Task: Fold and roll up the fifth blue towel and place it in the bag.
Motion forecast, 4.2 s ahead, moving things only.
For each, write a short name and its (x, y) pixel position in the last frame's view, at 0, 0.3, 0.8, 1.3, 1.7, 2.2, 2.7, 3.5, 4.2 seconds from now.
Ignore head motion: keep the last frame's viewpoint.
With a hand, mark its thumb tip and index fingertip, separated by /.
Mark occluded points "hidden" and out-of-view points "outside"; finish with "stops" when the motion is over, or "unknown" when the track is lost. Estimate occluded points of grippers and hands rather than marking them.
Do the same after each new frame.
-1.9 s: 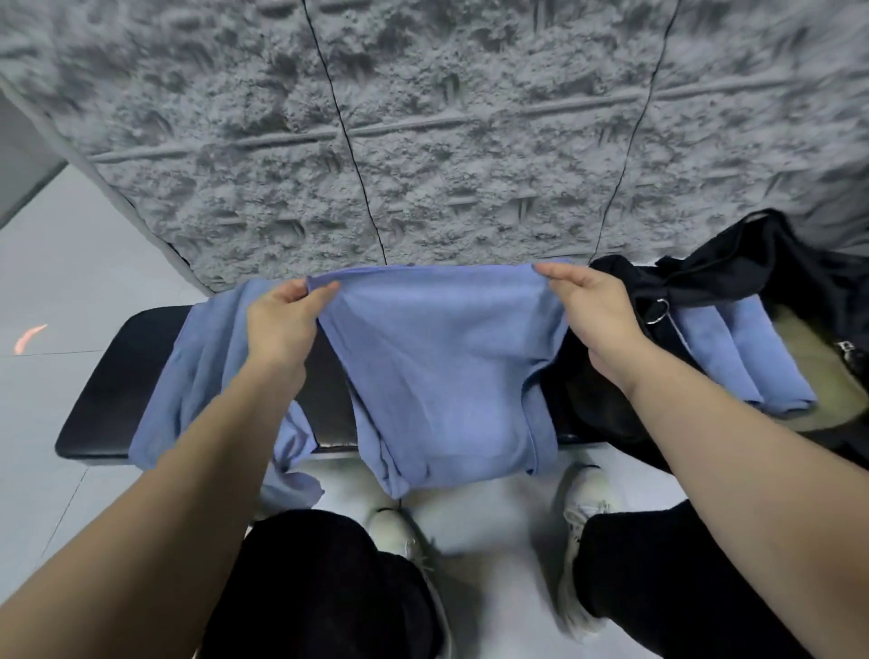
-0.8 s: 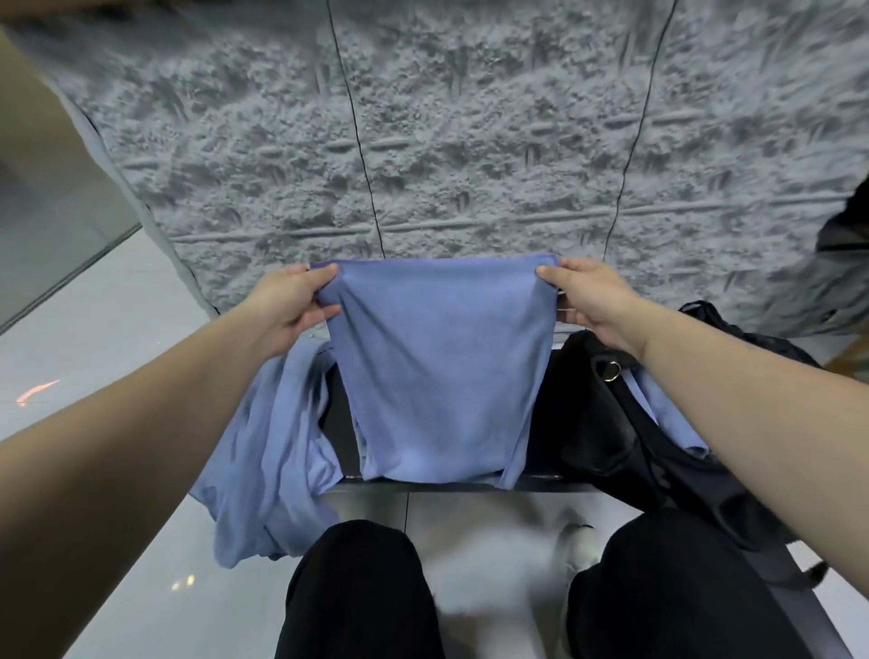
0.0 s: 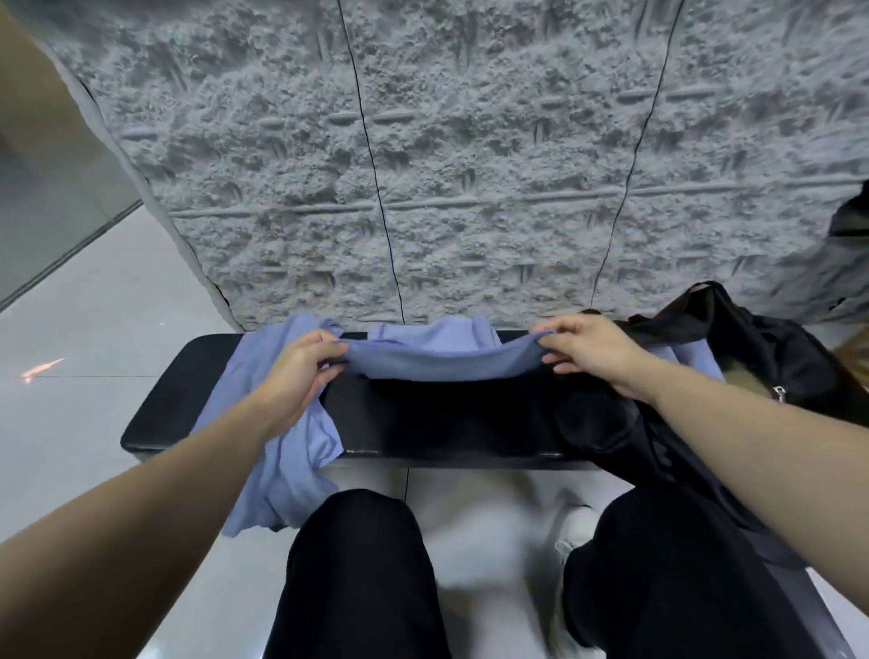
blue towel: (437, 353) (444, 379) (448, 400) (441, 387) (455, 385) (469, 392) (474, 384) (480, 389) (482, 387)
left hand: (341, 347)/(332, 354) (355, 407)/(346, 422) (357, 411)/(354, 422) (354, 351)/(358, 358) (392, 343)/(409, 334) (472, 341)/(473, 325) (456, 347)/(459, 348) (494, 356)/(479, 358) (485, 347)/(470, 355)
right hand: (542, 334)/(532, 335) (546, 396)/(540, 399) (536, 423)/(534, 427) (525, 356)/(521, 361) (518, 355)/(510, 352) (490, 341)/(492, 334) (522, 336)/(523, 339) (488, 337)/(500, 352) (492, 350)/(505, 346)

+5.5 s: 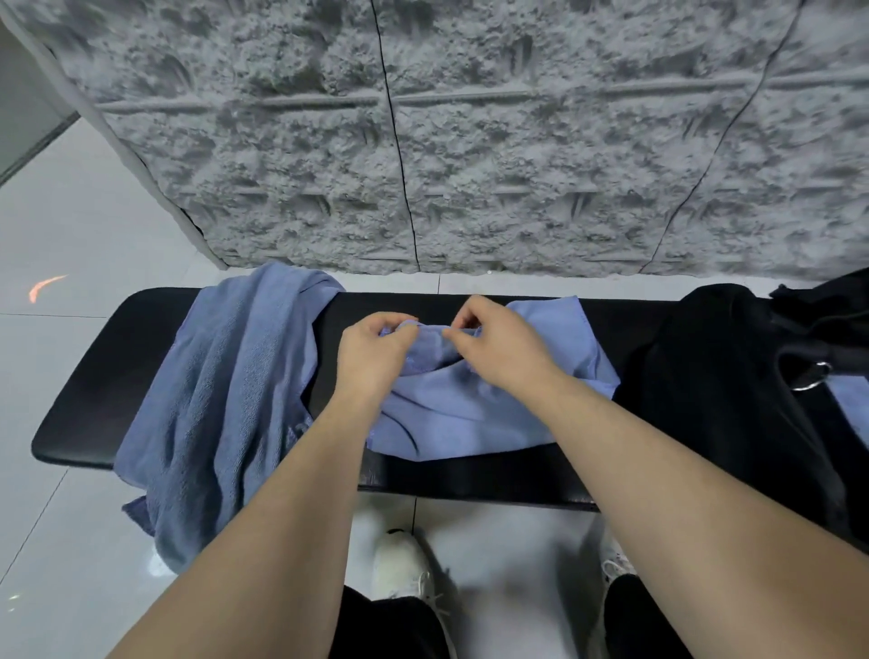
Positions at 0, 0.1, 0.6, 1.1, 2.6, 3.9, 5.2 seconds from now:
blue towel: (468, 391) (469, 391) (478, 385) (472, 375) (486, 363) (495, 377) (514, 379)
left hand: (409, 324)/(419, 323) (397, 325)/(401, 341) (423, 313)/(419, 316) (368, 320)/(347, 307) (396, 300)/(400, 294) (437, 298)/(438, 271) (441, 414)/(447, 387)
right hand: (445, 327)/(457, 334) (447, 338)/(456, 340) (462, 306)/(470, 307) (503, 301)/(520, 319) (568, 330)/(587, 320) (547, 379)/(558, 381) (590, 447)/(594, 396)

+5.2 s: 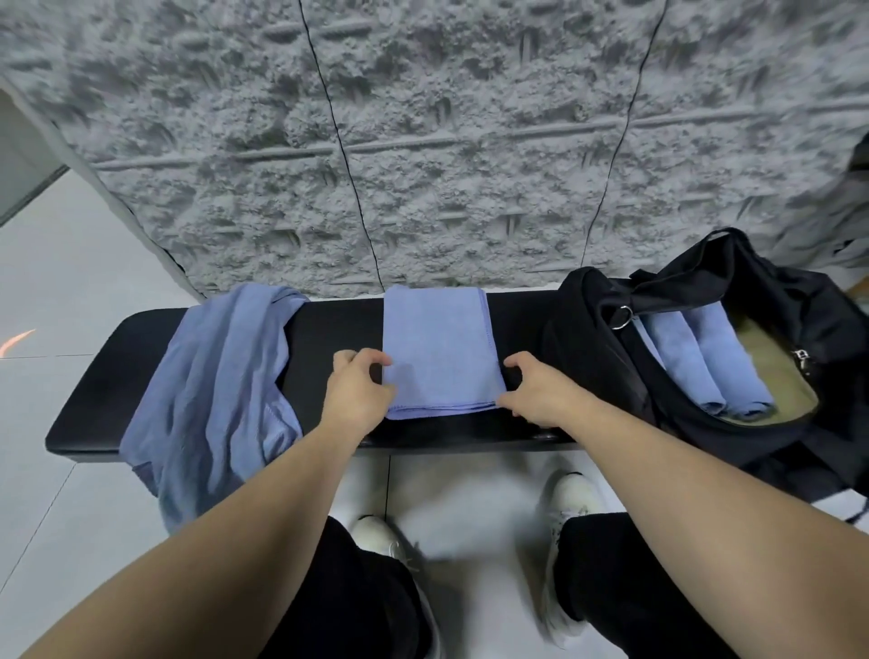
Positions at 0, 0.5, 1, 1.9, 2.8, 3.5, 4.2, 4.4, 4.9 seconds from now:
left hand: (386, 382)/(390, 361) (430, 408)/(442, 391) (438, 426)/(443, 422) (420, 433)/(444, 433) (409, 423)/(429, 417) (419, 421)/(432, 416) (428, 429)/(434, 426) (430, 425)/(436, 424) (426, 412)/(436, 411)
right hand: (498, 395)/(504, 360) (477, 407)/(457, 391) (471, 441)/(466, 418) (496, 426)/(478, 437) (507, 414)/(477, 402) (500, 421)/(476, 408) (495, 420)/(480, 419) (503, 423)/(484, 423) (477, 409)/(475, 413)

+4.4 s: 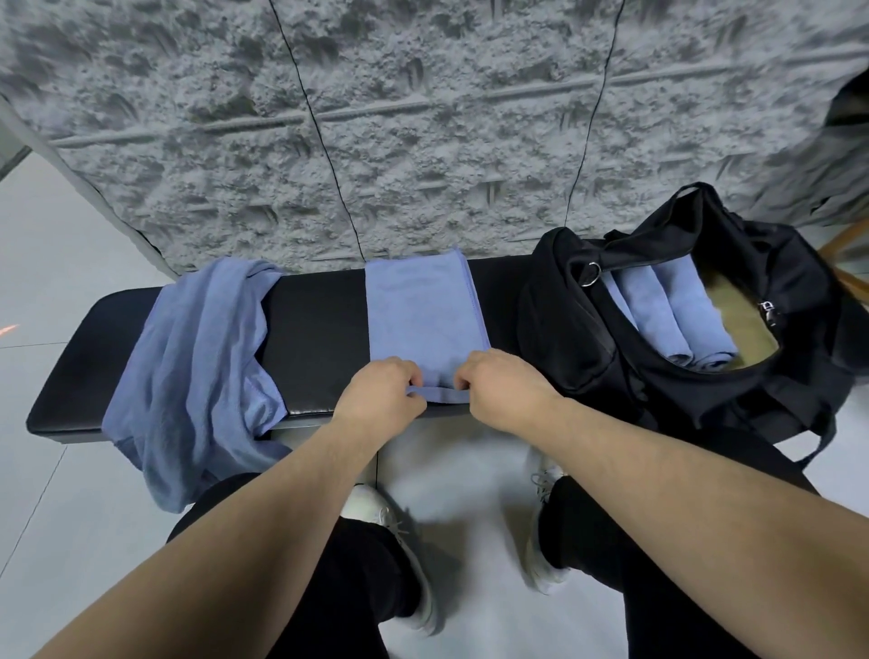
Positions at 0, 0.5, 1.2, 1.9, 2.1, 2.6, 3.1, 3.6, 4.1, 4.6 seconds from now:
blue towel: (425, 326) (425, 322) (425, 318) (428, 320) (433, 325) (430, 326) (428, 324) (430, 322) (441, 336) (440, 333)
left hand: (408, 389)/(414, 388) (404, 377)/(414, 376) (390, 368)/(408, 369) (399, 384)/(411, 364) (406, 386)/(417, 372) (405, 380)/(411, 373) (393, 365)/(412, 363) (399, 388)/(411, 364) (416, 389)/(419, 367) (417, 370)/(422, 366)
right hand: (479, 384)/(462, 386) (453, 372)/(452, 376) (464, 365)/(443, 363) (472, 377)/(454, 369) (467, 379)/(448, 367) (476, 374)/(454, 364) (487, 390)/(460, 380) (483, 389)/(461, 374) (481, 387)/(458, 364) (480, 373)/(464, 363)

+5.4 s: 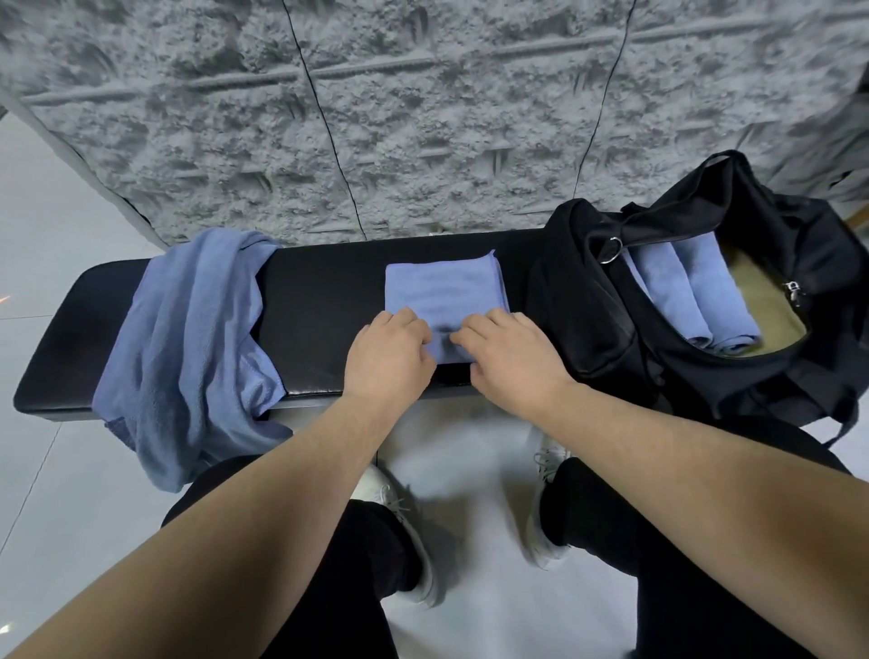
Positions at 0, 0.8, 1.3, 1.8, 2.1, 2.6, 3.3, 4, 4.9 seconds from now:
blue towel: (445, 308) (451, 324) (447, 320) (449, 320) (450, 320) (451, 329) (451, 329) (453, 350) (452, 358)
left hand: (413, 344)/(421, 336) (427, 360)/(423, 344) (415, 345)/(426, 323) (428, 358)/(430, 332) (429, 355)/(432, 328) (433, 348)/(435, 333) (436, 361)/(432, 330) (448, 354)/(439, 361) (441, 362)/(441, 341)
right hand: (485, 365)/(464, 346) (490, 363)/(465, 338) (488, 348)/(470, 335) (483, 371)/(480, 357) (490, 357)/(469, 338) (478, 355)/(472, 343) (486, 353)/(453, 327) (466, 370)/(461, 346) (471, 370)/(455, 342)

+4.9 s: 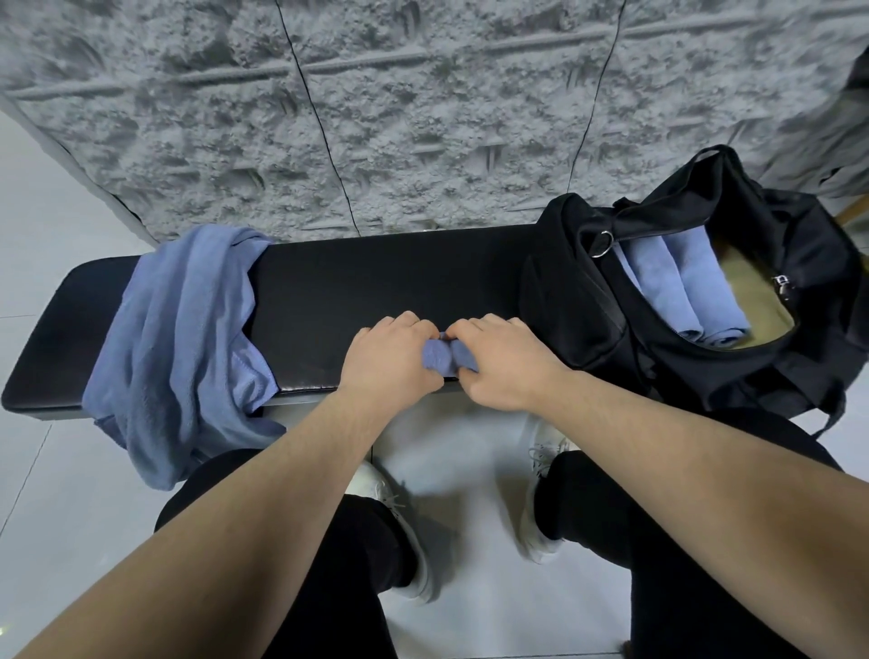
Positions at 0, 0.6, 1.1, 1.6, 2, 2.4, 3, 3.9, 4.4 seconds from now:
blue towel: (445, 353) (444, 336) (446, 335) (443, 309) (441, 287) (433, 303) (603, 254) (785, 266) (756, 278)
left hand: (434, 357)/(434, 336) (436, 342)/(439, 320) (431, 347)/(430, 300) (424, 319)/(426, 277) (452, 283)/(416, 271) (443, 276)/(387, 274) (611, 190)/(547, 175) (740, 320)/(736, 300) (722, 306)/(734, 304)
right hand: (464, 365)/(448, 337) (462, 341)/(443, 323) (452, 355)/(448, 298) (453, 336)/(460, 299) (450, 330)/(467, 276) (444, 359)/(452, 288) (626, 198)/(589, 214) (791, 241)/(770, 259) (760, 259)/(753, 228)

